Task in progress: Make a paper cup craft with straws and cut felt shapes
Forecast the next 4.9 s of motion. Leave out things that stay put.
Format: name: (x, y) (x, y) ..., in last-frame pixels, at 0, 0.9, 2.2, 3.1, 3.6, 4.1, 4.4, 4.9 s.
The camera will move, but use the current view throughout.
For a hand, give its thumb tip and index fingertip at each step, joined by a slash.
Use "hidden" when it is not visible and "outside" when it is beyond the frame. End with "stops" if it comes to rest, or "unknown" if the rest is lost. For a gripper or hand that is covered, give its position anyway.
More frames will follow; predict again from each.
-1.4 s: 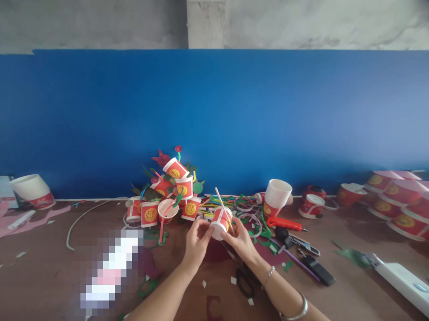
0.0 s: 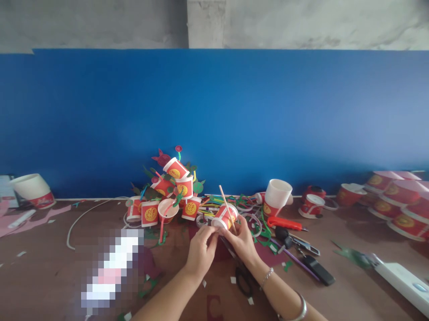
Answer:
thin wooden stick: (227, 207) (230, 208) (225, 211) (223, 215) (222, 219) stops
left hand: (216, 233)/(222, 231) (215, 233)/(219, 226) (216, 230)/(218, 226) (213, 228)/(204, 219) (216, 229)/(212, 222) stops

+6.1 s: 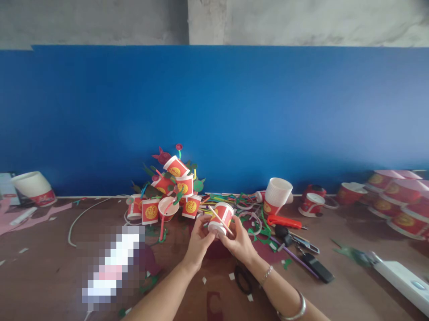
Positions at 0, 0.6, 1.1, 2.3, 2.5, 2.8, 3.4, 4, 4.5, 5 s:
red and white paper cup: (221, 219) (216, 220) (205, 222) (213, 232) (213, 231) (213, 232) (214, 239) (216, 238) (216, 236) (212, 241)
thin wooden stick: (221, 221) (212, 231) (228, 207) hidden hidden hidden hidden (220, 216) stops
left hand: (217, 230)/(212, 219) (211, 227)/(211, 213) (217, 230)/(205, 213) (218, 237)/(212, 216) (221, 237)/(214, 217) (222, 238)/(214, 219) (219, 239)/(216, 224) (224, 247)/(217, 225) (223, 243)/(218, 225) (214, 236)/(220, 232)
right hand: (218, 233)/(225, 218) (226, 239)/(228, 211) (233, 225)/(231, 220) (231, 233)/(224, 219) (226, 236)/(221, 222) (226, 231)/(221, 226) (228, 231)/(224, 235) (227, 235)/(230, 241) (225, 230)/(223, 235) (224, 233)/(224, 236)

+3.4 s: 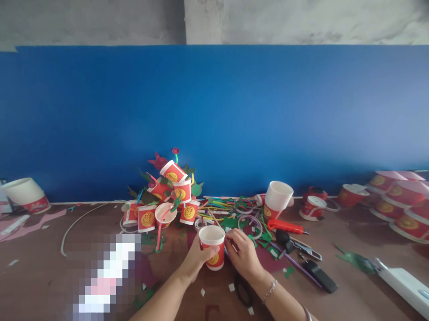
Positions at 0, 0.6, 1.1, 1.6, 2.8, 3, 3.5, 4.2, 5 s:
left hand: (218, 248)/(215, 231) (223, 257)/(216, 233) (222, 253)/(217, 232) (213, 245)/(219, 240) (210, 234)/(221, 247) (209, 233)/(220, 247) stops
right hand: (227, 239)/(223, 243) (227, 243)/(230, 249) (224, 237)/(222, 242) (223, 241)/(223, 244) (223, 246)/(221, 250) (223, 245)/(221, 250) (222, 252)/(220, 255) stops

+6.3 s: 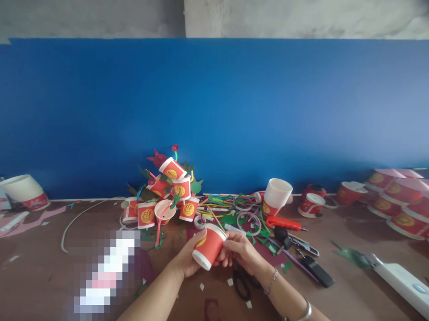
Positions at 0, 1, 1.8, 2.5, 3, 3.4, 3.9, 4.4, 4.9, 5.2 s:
red and white paper cup: (209, 246) (207, 234) (202, 233) stops
bunch of yellow straws: hidden hidden hidden hidden (232, 245) (230, 257) (232, 257) (233, 255) (236, 259) (234, 260)
left hand: (206, 228)/(221, 244) (209, 241)/(197, 215) (230, 262)/(241, 266) (233, 242)/(237, 241) (225, 233)/(231, 236) (230, 234)/(236, 244) (229, 233)/(236, 243) (227, 231)/(234, 236) (225, 230)/(231, 238) (229, 233)/(233, 242)
right hand: (222, 241)/(221, 246) (216, 241)/(215, 221) (219, 215)/(216, 216) (232, 208)/(227, 205) (235, 218)/(233, 225) (227, 206)/(224, 207) (229, 206)/(226, 206) (251, 232)/(255, 240) (257, 266)/(253, 278) (246, 213)/(243, 219)

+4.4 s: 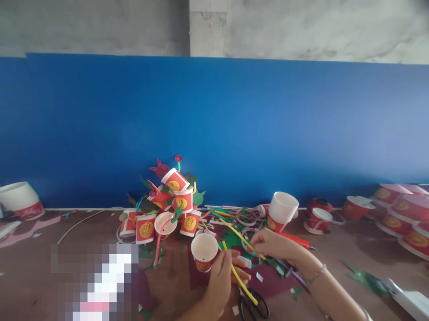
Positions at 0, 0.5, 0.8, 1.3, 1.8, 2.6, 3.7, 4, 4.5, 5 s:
bunch of yellow straws: (238, 277) (241, 282) (240, 283) (239, 281) (239, 281) (239, 282) (244, 292) (241, 293) (230, 291) (229, 292)
left hand: (231, 249)/(239, 254) (229, 247)/(235, 257) (234, 251)/(237, 261) (235, 250)/(238, 261) (233, 249)/(237, 259) (234, 250)/(237, 260) (233, 251)/(237, 254) (237, 253)/(245, 258) (234, 247)/(239, 267) (233, 248)/(239, 269)
right hand: (257, 251)/(262, 259) (265, 291)/(261, 305) (249, 228)/(247, 234) (239, 216)/(236, 218) (234, 217)/(232, 218) (254, 218)/(248, 211) (247, 281)/(231, 252) (243, 280)/(229, 261) (237, 257)/(234, 262) (234, 252)/(235, 261)

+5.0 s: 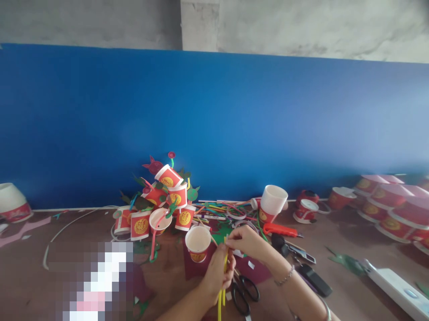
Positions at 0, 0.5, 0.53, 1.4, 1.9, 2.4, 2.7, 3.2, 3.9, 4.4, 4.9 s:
bunch of yellow straws: (223, 280) (230, 278) (230, 278) (225, 281) (223, 280) (224, 281) (227, 281) (230, 278) (234, 278) stops
left hand: (226, 240)/(233, 259) (230, 244)/(234, 250) (230, 244)/(234, 250) (232, 244)/(235, 252) (228, 241)/(230, 248) (230, 243)/(233, 248) (229, 242)/(230, 247) (230, 243)/(235, 252) (232, 245)/(235, 253) (232, 246)/(235, 254) (233, 246)/(237, 250)
right hand: (228, 244)/(229, 251) (227, 237)/(224, 239) (227, 237)/(223, 237) (227, 238)/(226, 242) (226, 229)/(227, 236) (231, 224)/(231, 232) (226, 229)/(227, 237) (225, 238)/(224, 245) (224, 240)/(221, 241) (224, 236)/(223, 245) (222, 238)/(224, 244)

